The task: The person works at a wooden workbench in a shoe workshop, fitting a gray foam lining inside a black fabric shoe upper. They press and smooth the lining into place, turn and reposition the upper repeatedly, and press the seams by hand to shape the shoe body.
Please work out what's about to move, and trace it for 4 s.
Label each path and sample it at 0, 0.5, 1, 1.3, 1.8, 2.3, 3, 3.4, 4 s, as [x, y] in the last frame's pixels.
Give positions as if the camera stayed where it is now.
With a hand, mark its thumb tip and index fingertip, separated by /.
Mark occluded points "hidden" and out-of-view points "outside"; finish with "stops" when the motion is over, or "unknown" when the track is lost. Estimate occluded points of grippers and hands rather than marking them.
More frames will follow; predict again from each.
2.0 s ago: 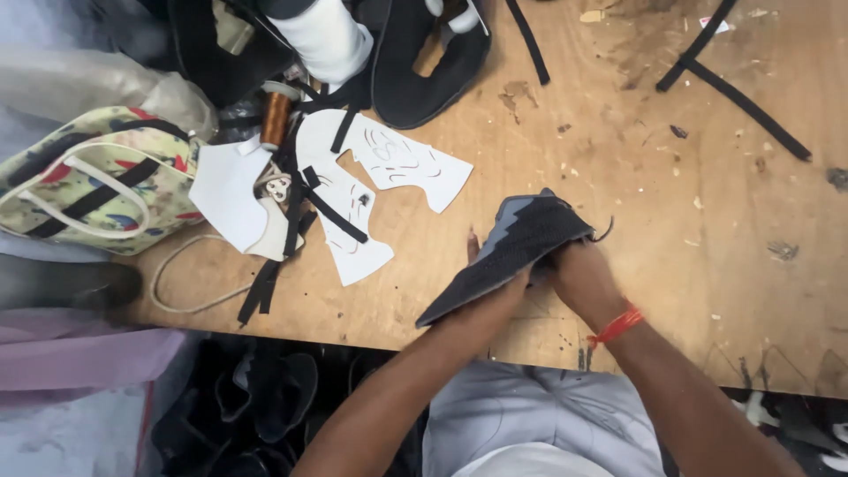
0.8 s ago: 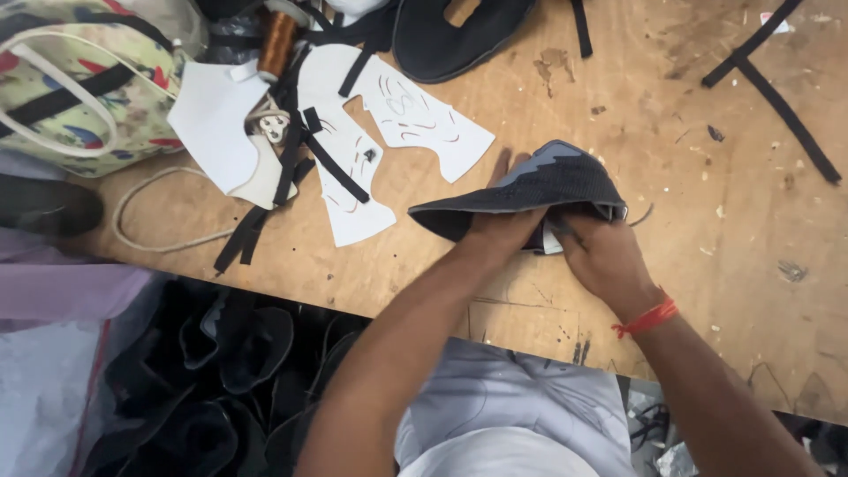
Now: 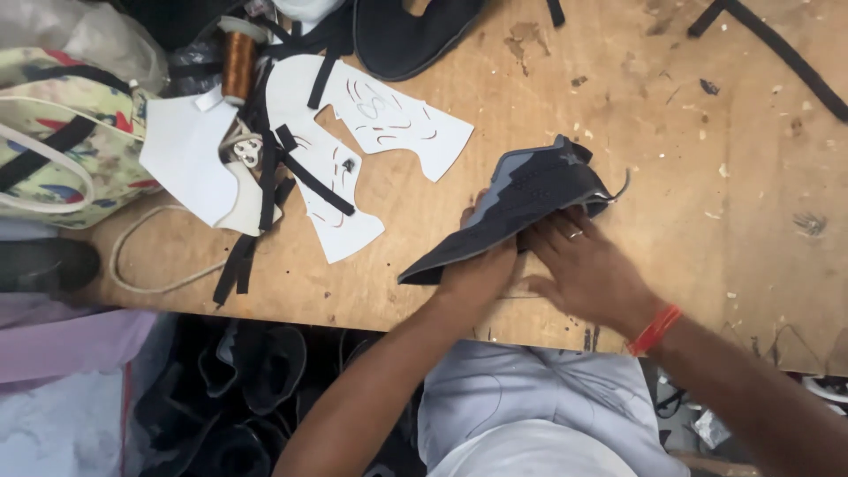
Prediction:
black shoe upper with gray trim: [517, 208] [530, 212] [510, 208] [481, 181] [568, 187] [571, 194] [575, 181] [575, 174] [553, 209]
left hand: [518, 239]/[520, 198] [543, 290]/[538, 248] [575, 302]/[562, 237] [531, 236]/[494, 192] [493, 231]/[509, 192] [505, 204]/[509, 171] [511, 233]/[517, 197] [516, 209]/[515, 194] [512, 208]/[511, 191]
right hand: [527, 280]/[529, 220] [529, 253]/[513, 220] [556, 219]/[564, 160] [551, 200]/[547, 192] [552, 210]/[521, 181] [550, 212]/[527, 179] [536, 195]/[532, 165] [544, 178]/[536, 156] [515, 245]/[518, 230]

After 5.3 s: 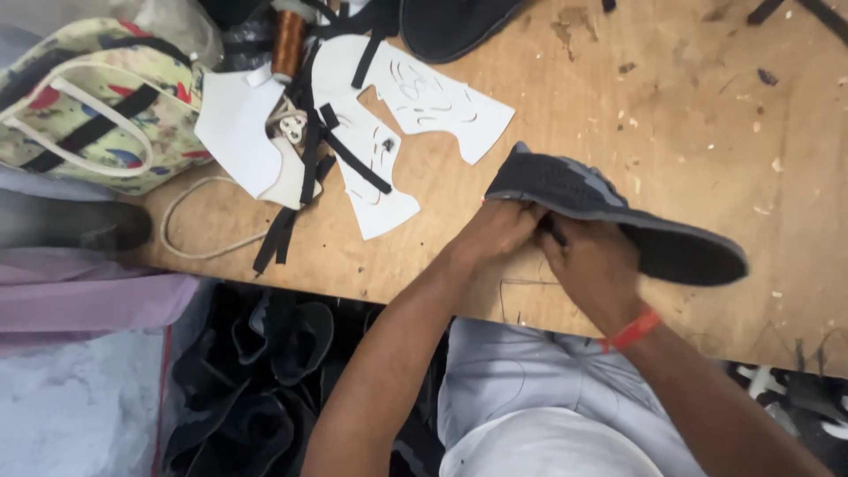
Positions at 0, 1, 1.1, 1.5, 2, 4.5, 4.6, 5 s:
black shoe upper with gray trim: [596, 212] [613, 207] [617, 209] [615, 211] [609, 215] hidden hidden [269, 349]
black shoe upper with gray trim: [453, 20] [453, 20] [453, 20] [453, 20] [453, 20] outside outside [658, 340]
left hand: [546, 203]/[552, 186] [538, 265]/[566, 217] [536, 272]/[563, 220] [580, 281]/[568, 221] [597, 301]/[579, 226] [534, 35]/[526, 18] [585, 183]/[587, 174] [588, 270]/[590, 239]
right hand: [543, 237]/[554, 211] [615, 228]/[587, 200] [611, 228]/[591, 203] [602, 239]/[587, 205] [613, 281]/[581, 267] unknown

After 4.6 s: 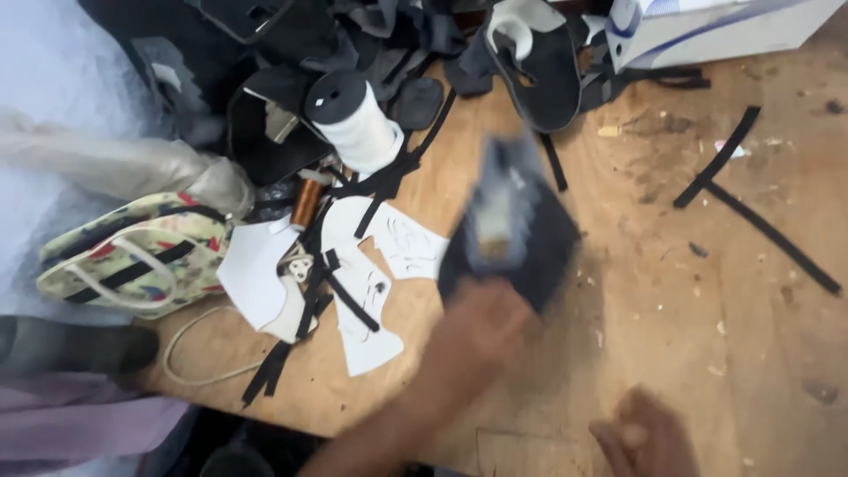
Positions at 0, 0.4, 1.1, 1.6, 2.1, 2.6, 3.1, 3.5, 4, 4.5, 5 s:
black shoe upper with gray trim: [506, 232] [558, 473] outside outside [466, 339] [478, 342] [514, 328] [536, 296] [547, 291] [549, 319] [547, 306]
left hand: [516, 332]/[515, 325] [523, 414]/[525, 383] [484, 405]/[510, 365] [453, 314]/[452, 304] [486, 356]/[490, 328] [489, 363]/[496, 329] [547, 367]/[542, 320] [511, 336]/[515, 316] [520, 339]/[528, 318] [515, 358]/[525, 331] [545, 356]/[535, 320]
right hand: [600, 419]/[654, 390] [660, 467]/[617, 414] outside/[613, 433] [618, 440]/[589, 380] [540, 344]/[545, 349] [544, 366]/[545, 366] [491, 427]/[479, 415] [557, 332]/[547, 300] [574, 317]/[564, 299] [557, 343]/[567, 325] [571, 326]/[571, 329]

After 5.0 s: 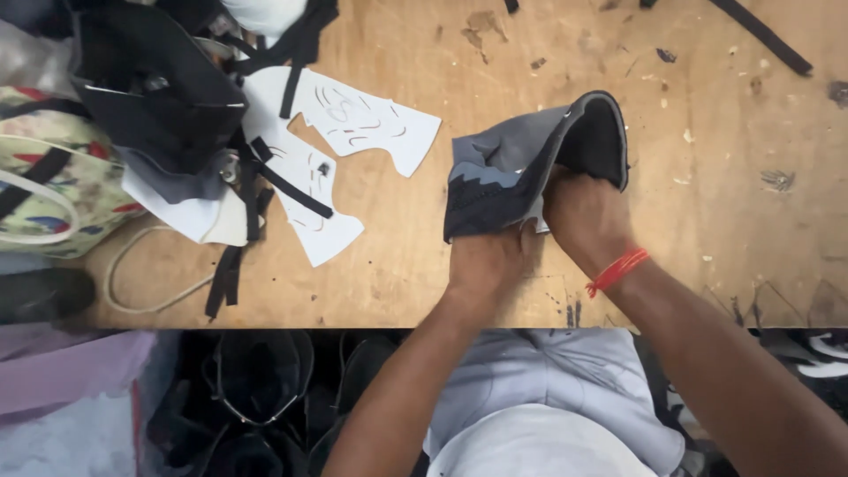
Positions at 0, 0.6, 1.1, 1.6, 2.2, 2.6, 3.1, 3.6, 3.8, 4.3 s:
black shoe upper with gray trim: [537, 170] [529, 134] [526, 170] [535, 189] [552, 179] [574, 173] [532, 184] [497, 159] [503, 155] [494, 162]
left hand: [534, 227]/[522, 190] [532, 217]/[516, 175] [528, 221]/[516, 188] [536, 198]/[532, 165] [544, 230]/[545, 182] [544, 182]/[550, 176] [502, 216]/[514, 202] [512, 207]/[492, 175] [514, 185]/[504, 181] [497, 210]/[500, 181]
right hand: [559, 192]/[559, 197] [520, 149]/[520, 118] [540, 202]/[538, 200] [534, 208]/[519, 171] [548, 212]/[534, 185] [541, 221]/[534, 187] [548, 223]/[541, 180] [521, 209]/[515, 188] [522, 206]/[515, 190] [514, 210]/[514, 195]

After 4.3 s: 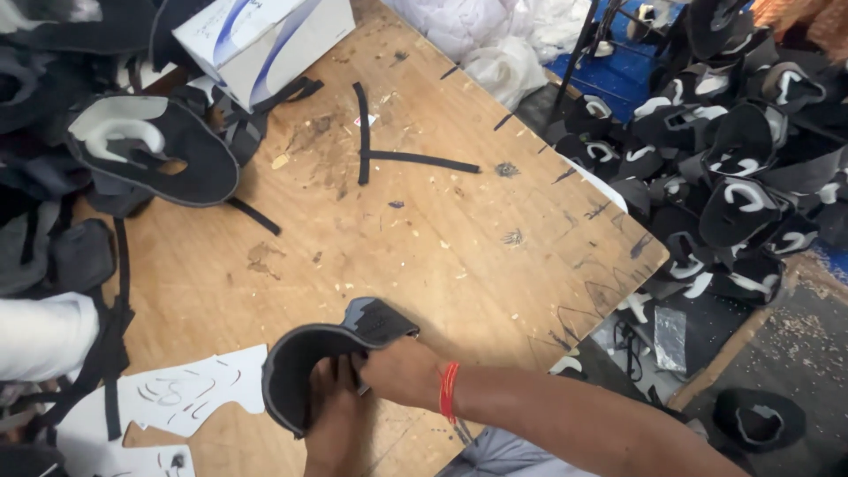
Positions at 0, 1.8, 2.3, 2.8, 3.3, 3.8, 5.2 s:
black shoe upper with gray trim: [331, 347] [338, 324] [284, 351] [287, 377] [305, 400] [314, 390] [334, 386]
left hand: [360, 383]/[347, 358] [308, 444]/[309, 418] [310, 364]/[312, 353] [303, 382]/[284, 354] [354, 416]/[318, 361] [342, 388]/[325, 360] [339, 415]/[317, 381]
right hand: [371, 376]/[365, 363] [378, 343]/[365, 337] [348, 362]/[338, 351] [340, 370]/[330, 358] [357, 382]/[331, 374] [355, 381]/[340, 368] [379, 419]/[371, 390]

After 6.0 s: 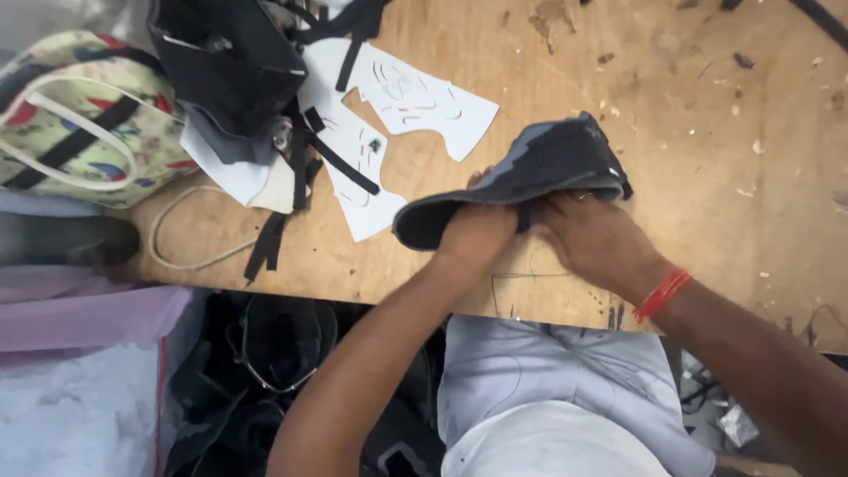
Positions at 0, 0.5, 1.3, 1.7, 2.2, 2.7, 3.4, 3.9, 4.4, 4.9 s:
black shoe upper with gray trim: [527, 175] [545, 187] [527, 160] [554, 166] [588, 176] [578, 166] [579, 179] [576, 177] [589, 176] [569, 167]
left hand: [504, 217]/[512, 187] [533, 266]/[537, 240] [541, 203]/[503, 168] [515, 212]/[514, 188] [522, 198]/[525, 160] [514, 207]/[521, 187] [519, 230]/[521, 204] [555, 252]/[533, 195] [559, 284]/[555, 216] [575, 302]/[552, 287]
right hand: [548, 237]/[539, 209] [545, 215]/[531, 190] [567, 198]/[566, 195] [540, 191]/[515, 168] [560, 197]/[540, 172] [557, 178]/[561, 172] [585, 199]/[577, 187] [574, 230]/[551, 213] [584, 206]/[569, 180] [523, 225]/[494, 208]

